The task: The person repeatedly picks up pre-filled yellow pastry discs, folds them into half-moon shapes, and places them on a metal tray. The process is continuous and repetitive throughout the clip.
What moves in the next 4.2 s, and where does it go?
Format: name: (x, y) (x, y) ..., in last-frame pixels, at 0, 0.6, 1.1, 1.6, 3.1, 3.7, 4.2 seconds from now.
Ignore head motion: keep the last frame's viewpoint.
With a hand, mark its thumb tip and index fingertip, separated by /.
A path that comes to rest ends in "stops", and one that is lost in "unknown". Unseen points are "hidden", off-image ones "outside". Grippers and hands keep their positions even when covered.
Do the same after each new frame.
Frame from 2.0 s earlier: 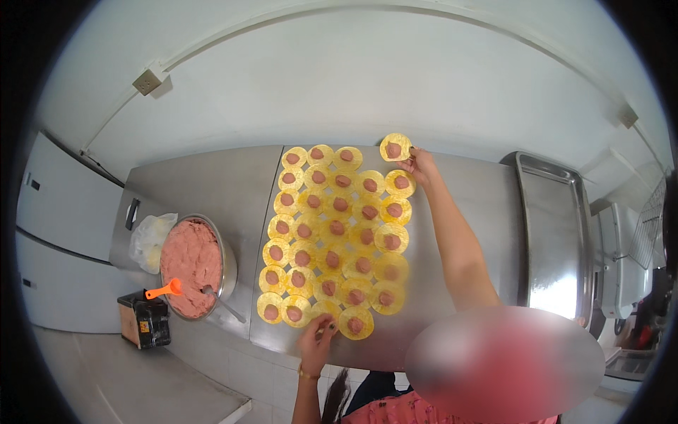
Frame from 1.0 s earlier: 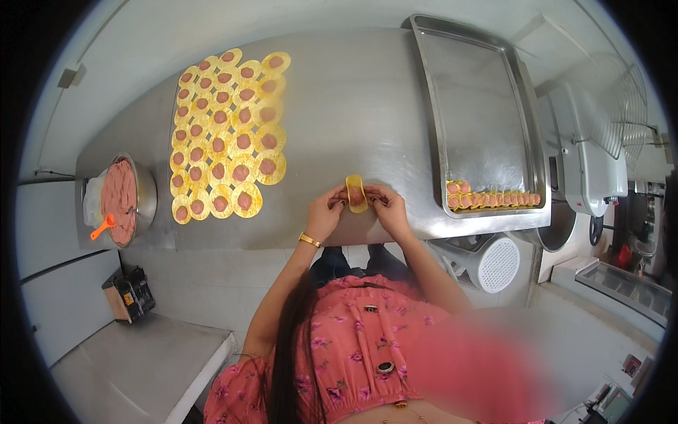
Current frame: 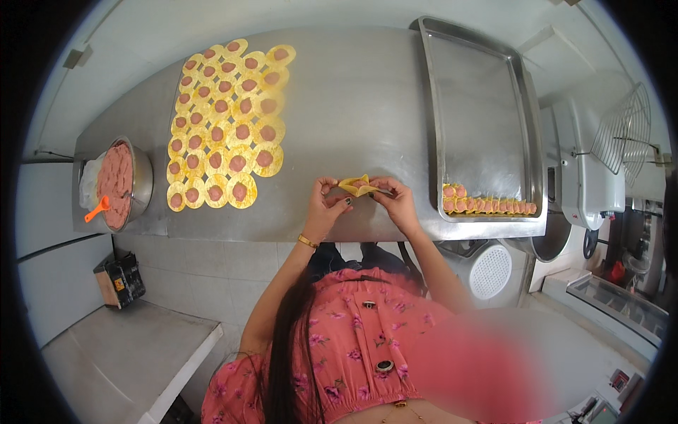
yellow pastry disc with meat filling: (358, 187) (363, 197) (370, 203) (370, 203) (379, 206) (380, 202) (378, 192)
left hand: (346, 197)/(343, 190) (353, 204)/(352, 196) (365, 210)/(366, 195) (368, 210)/(363, 199) (377, 211)/(372, 200) (376, 207)/(375, 194) (374, 197)/(371, 186)
right hand: (370, 195)/(370, 186) (371, 208)/(368, 188) (378, 205)/(374, 194) (378, 209)/(375, 194) (387, 209)/(385, 198) (383, 208)/(382, 191) (383, 198)/(381, 185)

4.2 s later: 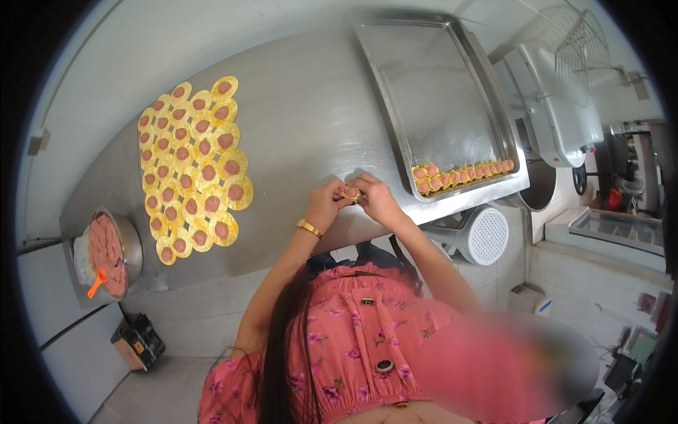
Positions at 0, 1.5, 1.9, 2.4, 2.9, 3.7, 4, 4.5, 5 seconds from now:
yellow pastry disc with meat filling: (352, 193) (349, 194) (348, 195) (383, 180) (440, 164) stops
yellow pastry disc with meat filling: (179, 92) (179, 92) (179, 92) (179, 92) (179, 92) (179, 92) (179, 92) (179, 92) (193, 82)
left hand: (350, 199)/(343, 189) (343, 200)/(339, 189) (339, 203)/(336, 193) (332, 207)/(333, 197) (341, 216)/(342, 207) (337, 218)/(338, 211) (286, 198)/(285, 190) (205, 282)/(202, 276) (186, 275)/(185, 271)
right hand: (358, 198)/(353, 186) (355, 200)/(347, 182) (355, 200)/(347, 184) (381, 185)/(375, 174) (438, 166)/(427, 159) (436, 168)/(430, 166) (427, 131)/(416, 123) (212, 78)/(215, 74) (208, 68)/(208, 69)

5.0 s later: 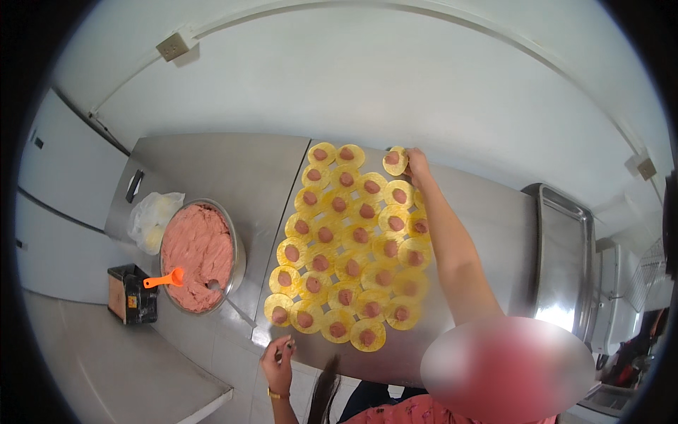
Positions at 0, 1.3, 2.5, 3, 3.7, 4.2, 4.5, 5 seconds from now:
yellow pastry disc with meat filling: (394, 160) (461, 336) (462, 348) (466, 356) stops
left hand: (289, 344)/(289, 338) (441, 337)/(445, 324) (443, 347)/(445, 341) (451, 355)/(454, 344) (460, 353)/(458, 342) (460, 354)/(456, 345) (459, 352)/(455, 345) (454, 351)/(454, 344)
right hand: (405, 150)/(402, 150) (463, 338)/(463, 326) (456, 354)/(461, 341) (463, 352)/(463, 345) stops

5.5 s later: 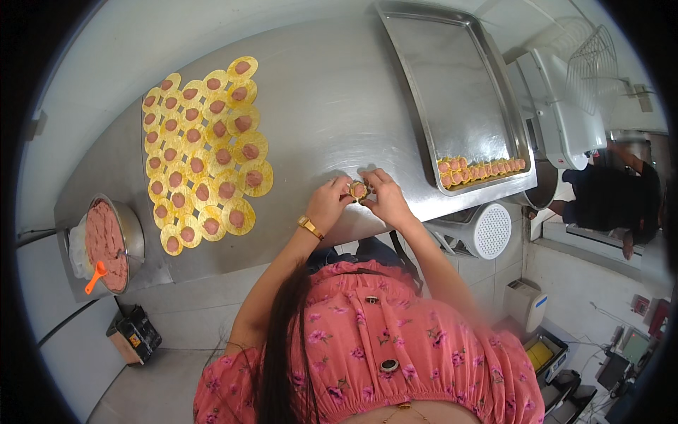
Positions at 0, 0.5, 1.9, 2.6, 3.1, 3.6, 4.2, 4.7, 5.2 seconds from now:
yellow pastry disc with meat filling: (358, 191) (357, 190) (467, 159) stops
left hand: (353, 195)/(348, 188) (355, 194)/(349, 185) (367, 208)/(363, 196) (369, 214)/(367, 201) (369, 216)/(367, 203) (376, 216)/(375, 202) (377, 218)/(377, 206) (382, 217)/(383, 204) (371, 216)/(370, 204)
right hand: (365, 193)/(360, 180) (363, 194)/(358, 182) (466, 157)/(453, 152) (464, 159)/(451, 154) (467, 161)/(452, 152) (466, 160)/(453, 154) (464, 157)/(451, 153) (463, 160)/(448, 158) (465, 160)/(447, 151)

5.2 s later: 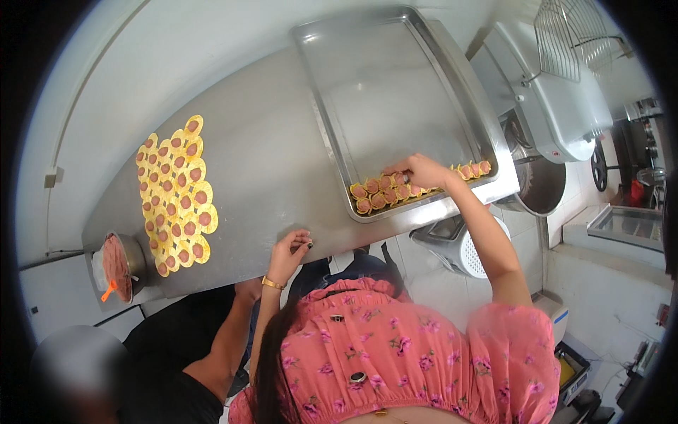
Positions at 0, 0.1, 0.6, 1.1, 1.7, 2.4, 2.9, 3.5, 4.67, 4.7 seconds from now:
yellow pastry disc with meat filling: (149, 142) (149, 142) (149, 142) (149, 142) (161, 134) (245, 194) (301, 227) (307, 228) (254, 248) (250, 249)
left hand: (307, 246)/(307, 234) (304, 245)/(304, 234) (276, 240)/(275, 229) (209, 275)/(206, 269) (194, 280)/(191, 275) (251, 208)/(254, 200) (295, 231)/(300, 223) (300, 226)/(301, 217) (251, 251)/(253, 243) (249, 253)/(251, 246)
right hand: (410, 175)/(387, 168) (411, 179)/(388, 172) (326, 117)/(314, 112) (175, 129)/(177, 125) (170, 122)/(173, 121) (267, 189)/(263, 179) (319, 221)/(314, 214) (321, 218)/(319, 216) (279, 239)/(275, 234) (276, 236)/(273, 231)

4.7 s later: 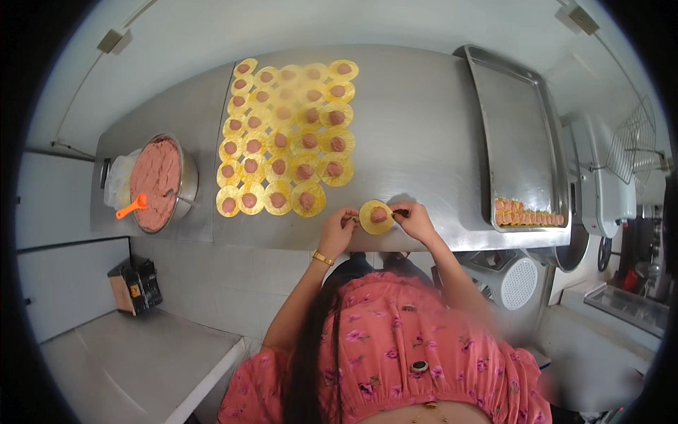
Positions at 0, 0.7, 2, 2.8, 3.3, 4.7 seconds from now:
yellow pastry disc with meat filling: (376, 216) (378, 213) (372, 207) (370, 214) (378, 221) (390, 221)
left hand: (352, 220)/(356, 213) (364, 225)/(359, 221) (365, 217)/(366, 204) (361, 220)/(359, 215) (372, 228)/(366, 223) (391, 227)/(386, 215)
right hand: (393, 212)/(389, 207) (401, 201)/(399, 196) (385, 212)/(383, 206) (385, 222)/(381, 210) (383, 231)/(385, 212) (395, 228)/(393, 215)

